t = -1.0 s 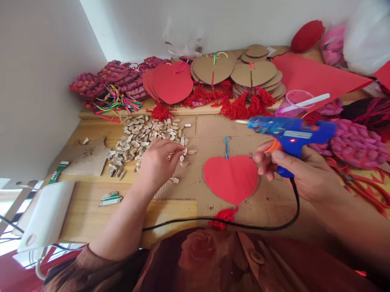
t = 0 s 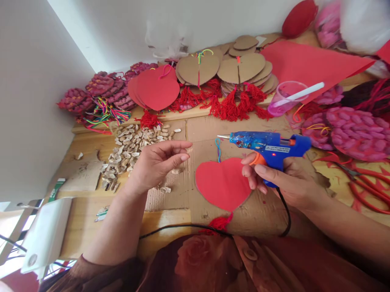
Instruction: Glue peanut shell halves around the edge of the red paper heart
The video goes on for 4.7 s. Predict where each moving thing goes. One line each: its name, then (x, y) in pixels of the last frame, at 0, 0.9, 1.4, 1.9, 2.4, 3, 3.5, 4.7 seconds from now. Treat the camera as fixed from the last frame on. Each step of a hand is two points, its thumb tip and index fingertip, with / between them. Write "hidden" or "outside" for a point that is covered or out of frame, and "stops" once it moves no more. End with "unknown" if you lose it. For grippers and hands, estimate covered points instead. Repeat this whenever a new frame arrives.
blue hot glue gun: (271, 147) (271, 163) (268, 166) (295, 163) (280, 175) (273, 180) (273, 183) (271, 180)
peanut shell half: (190, 150) (230, 173) (231, 176) (200, 154) (210, 164) (211, 166) (211, 167) (209, 165)
left hand: (190, 156)/(191, 147) (229, 171)/(226, 167) (235, 183)/(232, 175) (205, 158)/(200, 152) (212, 168)/(209, 162) (212, 170)/(209, 163) (212, 170)/(209, 163) (211, 170)/(206, 165)
right hand: (255, 166)/(246, 164) (253, 184)/(246, 187) (252, 187)/(244, 190) (267, 180)/(259, 180) (260, 188)/(265, 199) (256, 195)/(266, 208) (254, 198)/(261, 208) (255, 193)/(270, 206)

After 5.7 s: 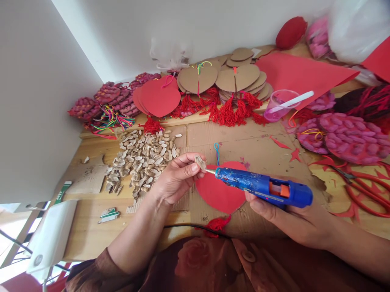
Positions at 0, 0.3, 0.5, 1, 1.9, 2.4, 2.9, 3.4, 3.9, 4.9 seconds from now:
blue hot glue gun: (266, 187) (266, 190) (264, 191) (265, 191) (262, 177) (254, 156) stops
peanut shell half: (200, 163) (201, 164) (201, 164) (200, 164) (190, 157) (211, 166) (215, 166) stops
left hand: (201, 166)/(201, 162) (201, 167)/(201, 162) (201, 167)/(201, 162) (200, 167)/(200, 162) (188, 161)/(191, 156) (209, 166)/(211, 166) (215, 166)/(213, 167) (215, 166)/(214, 166) (215, 165)/(215, 168) (204, 171)/(212, 161)
right hand: (248, 201)/(252, 207) (247, 203)/(256, 210) (246, 202)/(258, 210) (246, 201)/(265, 211) (247, 188)/(252, 196) (244, 166)/(236, 167) (243, 168)/(239, 176) (243, 168)/(238, 174) (242, 168)/(241, 176) (242, 168)/(237, 172)

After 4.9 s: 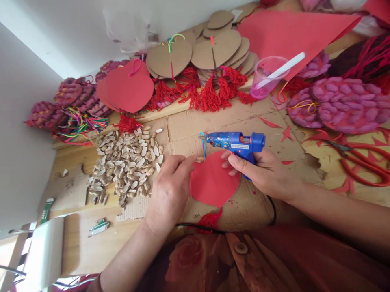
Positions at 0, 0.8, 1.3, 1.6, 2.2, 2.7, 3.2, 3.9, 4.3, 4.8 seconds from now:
left hand: (189, 167)/(196, 154) (195, 160)/(200, 158) (194, 160)/(200, 159) (195, 161)/(201, 160) (185, 171)/(199, 160) (191, 176)/(201, 160) (195, 176)/(201, 161) (201, 174)/(202, 159) (157, 162)/(163, 154) (162, 152)/(167, 153)

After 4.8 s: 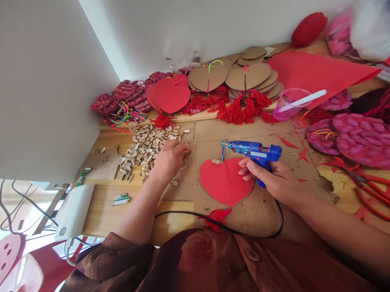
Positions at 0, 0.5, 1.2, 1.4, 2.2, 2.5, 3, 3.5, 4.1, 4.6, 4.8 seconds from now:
peanut shell half: hidden (187, 144) (201, 158) (206, 161) stops
left hand: (187, 149)/(190, 151) (181, 147)/(186, 146) (198, 159)/(201, 159) (203, 161)/(206, 161) (201, 156)/(206, 159) (201, 159)/(206, 158) (207, 161)/(208, 161) (205, 160)/(207, 162) (205, 161)/(204, 162) (205, 163)/(202, 164) (205, 163)/(202, 164)

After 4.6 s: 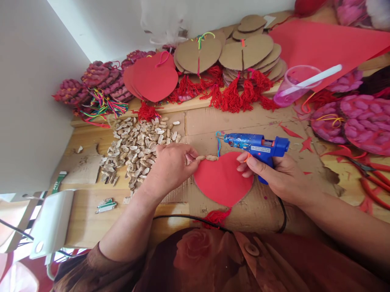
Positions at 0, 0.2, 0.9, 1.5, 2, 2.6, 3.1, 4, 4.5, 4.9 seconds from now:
blue hot glue gun: (258, 146) (258, 146) (258, 146) (257, 146) (266, 143) (267, 146) (300, 153) (285, 165) (278, 171) (277, 172)
peanut shell half: (200, 159) (200, 158) (201, 158) (193, 154) (203, 167) (195, 163) (211, 159) stops
left hand: (198, 159)/(196, 160) (198, 159)/(195, 161) (191, 152)/(195, 152) (194, 155)/(196, 151) (206, 168)/(204, 163) (199, 165)/(197, 161) (211, 161)/(212, 151) (208, 163)/(208, 155) stops
right hand: (246, 158)/(240, 160) (246, 158)/(239, 160) (246, 158)/(239, 160) (246, 157)/(239, 160) (253, 154)/(244, 157) (256, 157)/(245, 159) (280, 172)/(258, 167) unknown

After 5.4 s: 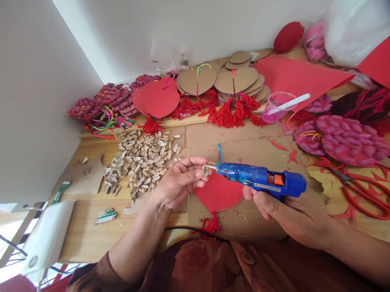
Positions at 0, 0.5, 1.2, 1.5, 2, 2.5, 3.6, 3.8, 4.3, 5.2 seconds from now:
blue hot glue gun: (263, 179) (262, 179) (261, 181) (260, 183) (258, 186) (258, 188) (251, 174) (251, 165) (254, 157) (252, 158)
peanut shell half: (206, 171) (205, 170) (201, 166) (200, 165) (200, 166) (201, 166) (190, 159) (197, 163) (203, 162) (203, 161)
left hand: (205, 173)/(205, 163) (204, 172)/(201, 164) (201, 169)/(196, 161) (200, 168)/(195, 161) (200, 168)/(196, 162) (200, 168)/(196, 161) (190, 162)/(185, 156) (200, 165)/(193, 158) (205, 162)/(209, 156) (203, 159)/(206, 161)
right hand: (253, 193)/(251, 204) (253, 193)/(257, 210) (253, 196)/(251, 206) unknown

